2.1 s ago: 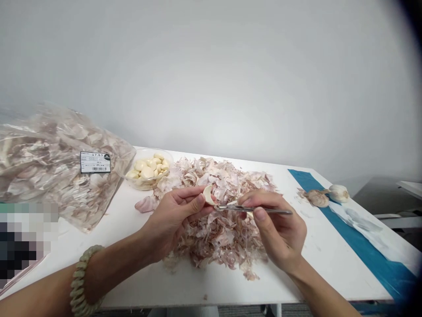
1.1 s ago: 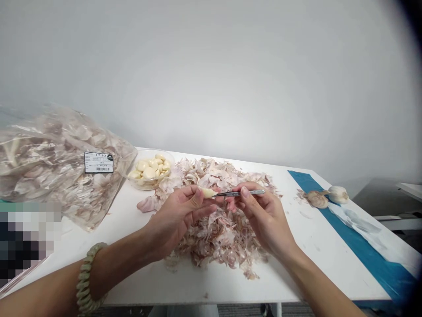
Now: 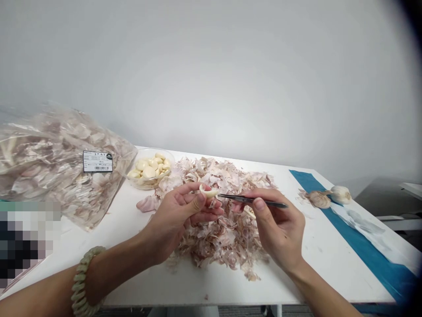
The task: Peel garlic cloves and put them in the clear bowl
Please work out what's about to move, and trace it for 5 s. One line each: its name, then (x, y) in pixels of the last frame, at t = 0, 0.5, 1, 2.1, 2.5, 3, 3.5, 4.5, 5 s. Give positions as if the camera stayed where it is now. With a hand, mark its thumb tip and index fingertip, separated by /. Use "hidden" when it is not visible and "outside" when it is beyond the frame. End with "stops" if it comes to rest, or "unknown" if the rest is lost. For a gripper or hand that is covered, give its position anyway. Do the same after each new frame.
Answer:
garlic clove: (208, 192) (212, 195) (215, 204) (213, 207) (215, 209) (213, 209) (218, 213) (202, 195) (216, 206)
metal tweezers: (253, 201) (253, 199) (245, 198) (264, 205) (260, 212) (259, 222) (260, 228) (244, 221) (262, 207)
left hand: (212, 192)/(210, 191) (214, 195)/(217, 189) (216, 210)/(220, 198) (219, 208)/(223, 196) (218, 208)/(227, 196) (215, 206)/(225, 193) (222, 216)/(226, 207) (209, 195)/(209, 195) (217, 205)/(222, 192)
right hand: (253, 202)/(246, 195) (256, 198)/(248, 195) (249, 193)/(242, 194) (268, 205)/(259, 202) (256, 216)/(252, 204) (253, 225)/(247, 214) (255, 229)/(250, 221) (251, 208)/(243, 215) (260, 208)/(252, 202)

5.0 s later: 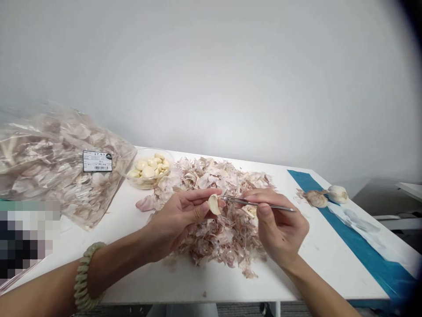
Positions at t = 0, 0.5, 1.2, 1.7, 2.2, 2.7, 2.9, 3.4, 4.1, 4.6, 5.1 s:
garlic clove: (214, 204) (216, 210) (216, 211) (216, 212) (217, 218) (215, 211) (216, 212) (216, 213) (216, 214) (216, 219) (217, 215)
metal tweezers: (258, 204) (261, 222) (238, 221) (250, 226) (260, 215) (259, 221) (259, 224) (245, 227) (258, 227) (261, 216) (264, 225)
left hand: (215, 203)/(220, 191) (218, 208)/(223, 198) (218, 213)/(221, 199) (219, 210)/(222, 202) (222, 215)/(227, 209) (218, 210)/(221, 201) (218, 212)/(221, 202) (220, 213)/(224, 201) (218, 213)/(226, 203) (222, 215)/(229, 212) (220, 213)/(225, 207)
right hand: (256, 206)/(249, 200) (251, 222)/(245, 211) (246, 231)/(240, 224) (253, 227)/(237, 224) (255, 214)/(247, 216) (251, 219)/(243, 216) (251, 221)/(241, 223) (252, 232)/(242, 226) (252, 222)/(241, 222) (253, 215)/(246, 218) (255, 224)/(245, 224)

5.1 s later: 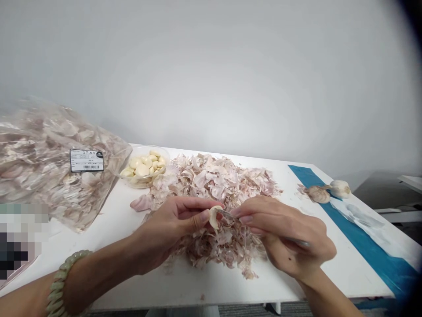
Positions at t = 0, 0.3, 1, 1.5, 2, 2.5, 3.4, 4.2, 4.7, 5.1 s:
metal tweezers: (264, 229) (264, 235) (261, 237) (260, 237) (259, 240) (255, 236) (267, 223) (255, 240) (261, 223) (264, 228)
left hand: (216, 215)/(222, 207) (215, 214)/(219, 204) (219, 222)/(223, 209) (213, 209)/(222, 203) (213, 213)/(221, 204) (216, 216)/(222, 205) (213, 208)/(217, 200) (216, 212)/(220, 205) (219, 214)/(221, 208) (212, 206)/(215, 202)
right hand: (255, 227)/(243, 228) (250, 229)/(241, 225) (251, 234)/(237, 234) (250, 232)/(236, 241) (250, 237)/(239, 231) (246, 234)/(234, 231) (256, 220)/(250, 217) (242, 230)/(235, 226) (252, 221)/(245, 221) (256, 224)/(247, 221)

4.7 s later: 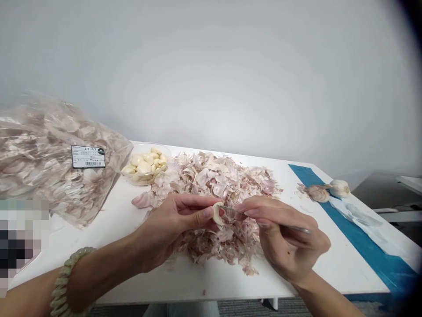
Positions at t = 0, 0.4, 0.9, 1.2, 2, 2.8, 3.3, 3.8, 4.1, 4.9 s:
metal tweezers: (265, 220) (268, 225) (260, 239) (256, 239) hidden (258, 239) (260, 240) (256, 239) (256, 239) (269, 227)
left hand: (222, 211)/(224, 205) (216, 203)/(218, 199) (218, 206)/(223, 199) (219, 207)/(223, 201) (219, 209)/(225, 201) (218, 209)/(224, 199) (219, 207)/(226, 198) (219, 204)/(225, 201) (219, 204)/(225, 201) (222, 207)/(226, 210)
right hand: (255, 218)/(250, 218) (260, 222)/(251, 218) (245, 234)/(240, 223) (247, 235)/(240, 226) unknown

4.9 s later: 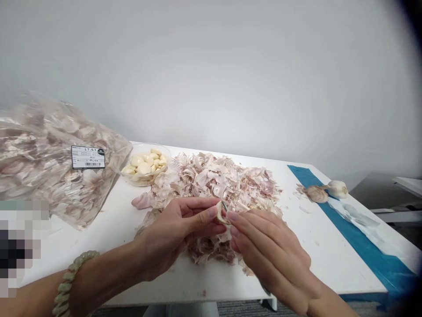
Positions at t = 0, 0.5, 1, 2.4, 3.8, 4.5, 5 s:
garlic clove: (220, 213) (219, 208) (210, 199) (217, 222) (218, 220) (223, 227) (217, 232)
metal tweezers: (269, 227) (278, 219) (245, 193) (233, 205) (225, 204) (230, 206) (228, 210)
left hand: (223, 207)/(226, 211) (221, 207)/(225, 201) (213, 200)/(214, 192) (204, 204)/(212, 214) (209, 223)/(217, 218) (215, 219)/(232, 219) (210, 220)/(224, 227)

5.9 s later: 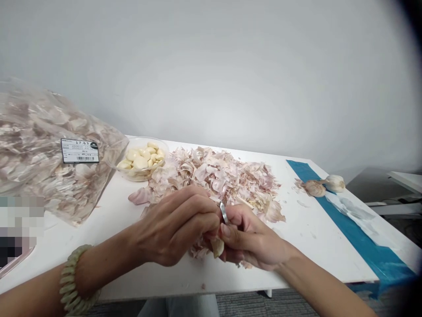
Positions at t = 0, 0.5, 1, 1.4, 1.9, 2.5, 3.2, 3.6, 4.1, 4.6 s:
garlic clove: (217, 246) (223, 238) (216, 238) (229, 212) (227, 204) (225, 204) (215, 185) (163, 162) (141, 153) (145, 135)
metal tweezers: (224, 213) (230, 209) (230, 209) (241, 195) (241, 191) (236, 192) (248, 185) (289, 214) (358, 261) outside
left hand: (212, 235)/(214, 234) (208, 231)/(220, 224) (217, 228)/(224, 232) (196, 200)/(205, 219) (199, 188)/(214, 195) (211, 205)/(227, 198) (209, 187)/(215, 183) (163, 159)/(165, 161) (140, 152)/(145, 148) (144, 134)/(144, 128)
right hand: (223, 230)/(214, 247) (227, 225)/(213, 235) (220, 225)/(217, 240) (234, 206)/(222, 212) (230, 198)/(216, 200) (227, 201)/(221, 208) (233, 191)/(225, 193) unknown

